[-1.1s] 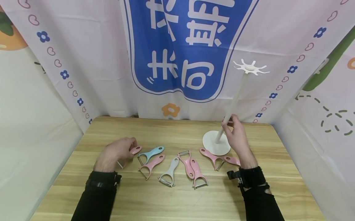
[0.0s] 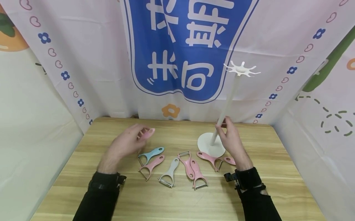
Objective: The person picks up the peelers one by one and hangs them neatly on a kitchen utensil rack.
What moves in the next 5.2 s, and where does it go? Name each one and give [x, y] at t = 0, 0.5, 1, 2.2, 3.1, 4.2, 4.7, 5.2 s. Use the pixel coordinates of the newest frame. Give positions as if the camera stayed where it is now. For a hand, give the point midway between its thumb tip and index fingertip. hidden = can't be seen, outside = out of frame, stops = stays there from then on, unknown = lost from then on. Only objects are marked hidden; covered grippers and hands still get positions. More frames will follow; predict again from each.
pink peeler: [144, 136] [148, 129] [157, 123] [189, 110] [209, 99] [232, 86] stops
left hand: [145, 135] [147, 128] [155, 122] [186, 109] [206, 98] [228, 83] stops

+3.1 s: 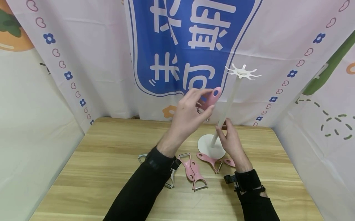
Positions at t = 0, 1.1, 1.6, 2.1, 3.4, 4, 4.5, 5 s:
pink peeler: [210, 101] [233, 88] [233, 90] stops
left hand: [207, 99] [229, 85] [229, 87] [229, 88] [208, 100] [193, 112] [182, 121] [172, 128]

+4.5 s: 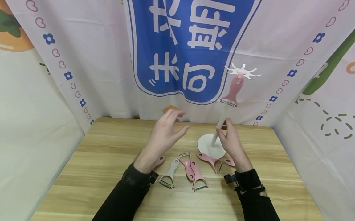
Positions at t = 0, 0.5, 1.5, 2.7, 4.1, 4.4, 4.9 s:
light blue peeler: hidden hidden hidden [154, 153] [157, 144] [159, 140] [161, 132]
left hand: [182, 121] [172, 128] [163, 140] [152, 151] [155, 143] [156, 139] [158, 131]

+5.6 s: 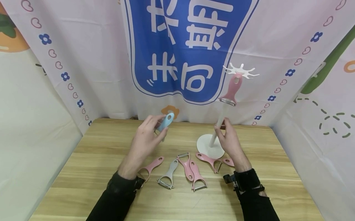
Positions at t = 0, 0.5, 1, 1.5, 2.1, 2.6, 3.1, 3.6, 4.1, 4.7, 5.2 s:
light blue peeler: [164, 124] [172, 118] [182, 111] [191, 101] [202, 90] [211, 84] [217, 82] [219, 82] [222, 84] [224, 85] [225, 86]
left hand: [161, 123] [169, 117] [178, 110] [188, 101] [199, 89] [207, 82] [214, 79] [216, 80] [217, 83] stops

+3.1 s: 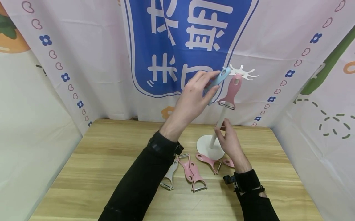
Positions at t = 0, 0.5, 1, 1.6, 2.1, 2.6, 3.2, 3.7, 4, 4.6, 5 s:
light blue peeler: [217, 83] [219, 83] [222, 85] [223, 86] [224, 87] [226, 87] [233, 93] stops
left hand: [213, 81] [216, 81] [217, 84] [218, 84] [218, 85] [218, 86] [212, 88] [205, 91] [199, 93] [185, 106] [178, 116]

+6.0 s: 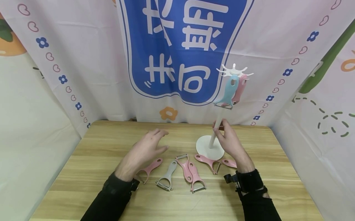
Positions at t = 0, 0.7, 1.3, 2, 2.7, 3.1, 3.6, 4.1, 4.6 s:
pink peeler: [150, 168] [150, 168] [151, 168] [152, 165] [155, 156] [157, 149] [159, 141] [160, 135] [162, 131]
left hand: [163, 140] [158, 155] [152, 165] [151, 164] [156, 152] [158, 144] [159, 136] [157, 132] [160, 129]

